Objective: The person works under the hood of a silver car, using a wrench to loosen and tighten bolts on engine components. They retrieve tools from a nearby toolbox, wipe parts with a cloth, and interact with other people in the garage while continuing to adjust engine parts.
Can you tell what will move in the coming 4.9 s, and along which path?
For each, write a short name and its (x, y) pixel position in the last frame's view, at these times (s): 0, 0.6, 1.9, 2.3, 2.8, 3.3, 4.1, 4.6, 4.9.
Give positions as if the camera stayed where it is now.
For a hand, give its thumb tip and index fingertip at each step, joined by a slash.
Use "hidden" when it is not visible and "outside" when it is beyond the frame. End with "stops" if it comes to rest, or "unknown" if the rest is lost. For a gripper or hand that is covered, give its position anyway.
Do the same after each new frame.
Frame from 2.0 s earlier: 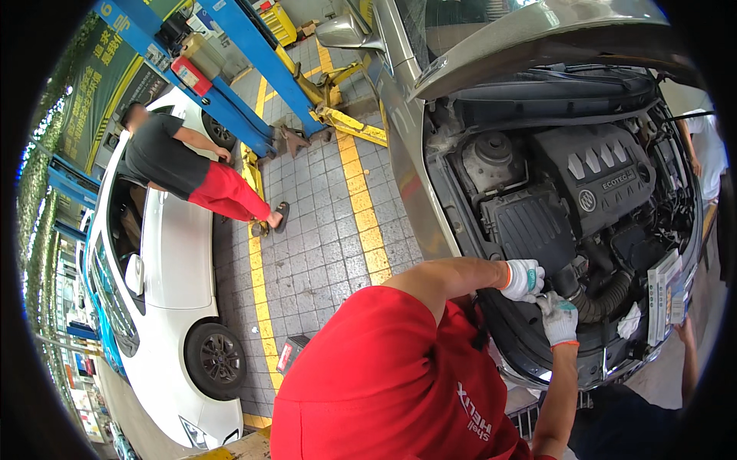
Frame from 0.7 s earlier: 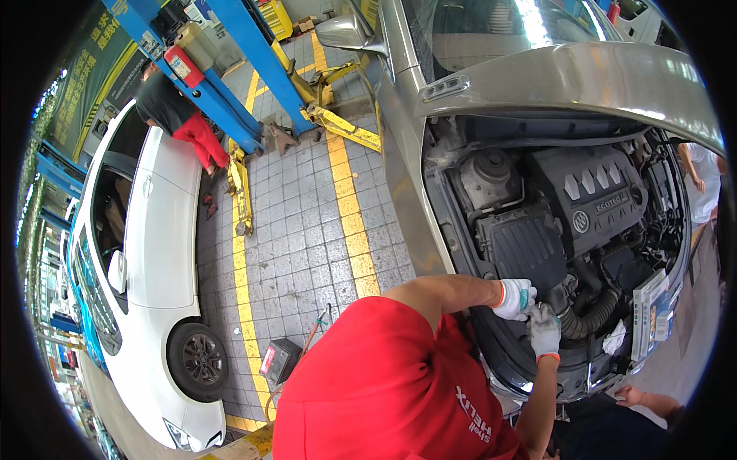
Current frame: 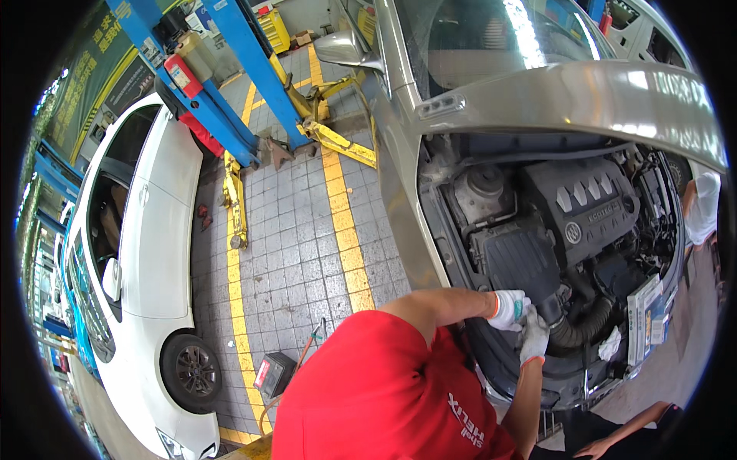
left hand: (518, 332)/(516, 320) (501, 312)/(507, 306) (504, 323)/(506, 317) (515, 327)/(511, 316) (516, 327)/(512, 316) (511, 325)/(514, 325) (509, 322)/(507, 319) (517, 317)/(514, 320) (508, 318)/(503, 318)
right hand: (532, 310)/(526, 321) (520, 302)/(517, 308) (536, 326)/(520, 317) (545, 310)/(527, 322) (525, 314)/(533, 304) (517, 305)/(511, 311) (516, 298)/(517, 302) (515, 309)/(519, 301) (529, 321)/(521, 307)

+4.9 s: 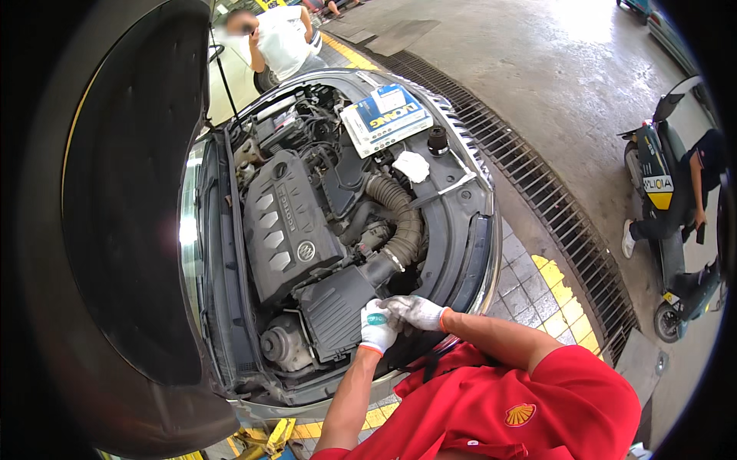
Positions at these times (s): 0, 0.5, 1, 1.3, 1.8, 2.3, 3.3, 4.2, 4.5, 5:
screwdriver: (387, 307) (380, 299) (381, 301) (382, 302) (383, 304) (387, 303) (400, 307) (398, 299) (397, 296) hidden
left hand: (399, 308)/(399, 314) (395, 310)/(396, 304) (399, 308)/(402, 300) (401, 316)/(397, 309) (391, 309)/(395, 302) (389, 313)/(390, 314) (405, 316)/(405, 322) (407, 301)/(409, 308) stops
right hand: (389, 303)/(381, 307) (373, 298)/(381, 307) (369, 307)/(379, 308) (374, 319)/(379, 312) (390, 312)/(381, 309) (392, 312)/(385, 314) (397, 301)/(385, 310) (384, 311)/(388, 305) (397, 289)/(391, 301) (377, 293)/(381, 299)

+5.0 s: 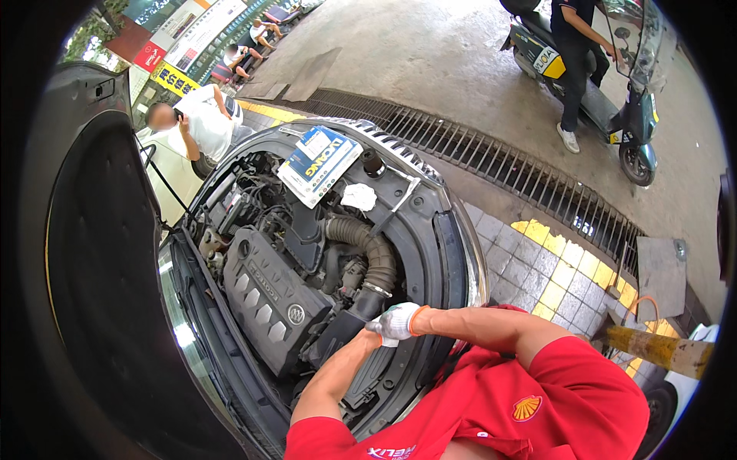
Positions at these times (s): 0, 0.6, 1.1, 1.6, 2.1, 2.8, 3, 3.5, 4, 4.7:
screwdriver: hidden hidden (387, 310) (380, 311) (372, 312) (393, 305) (386, 317) (401, 317) (388, 305) (413, 286)
left hand: (408, 318)/(413, 324) (400, 312)/(405, 313) (394, 311)/(399, 312) (396, 312)/(400, 314) (396, 314)/(399, 318) (410, 315)/(411, 321) (411, 318)/(412, 325) (404, 330)/(405, 331) (403, 329)/(404, 328) (403, 337)/(401, 333)
right hand: (374, 328)/(381, 332) (386, 314)/(384, 329) (387, 300)/(384, 326) (379, 321)/(386, 331) (369, 314)/(386, 325) (381, 305)/(393, 327) (375, 316)/(392, 324) (395, 310)/(390, 320) (376, 300)/(393, 318) (419, 252)/(427, 280)

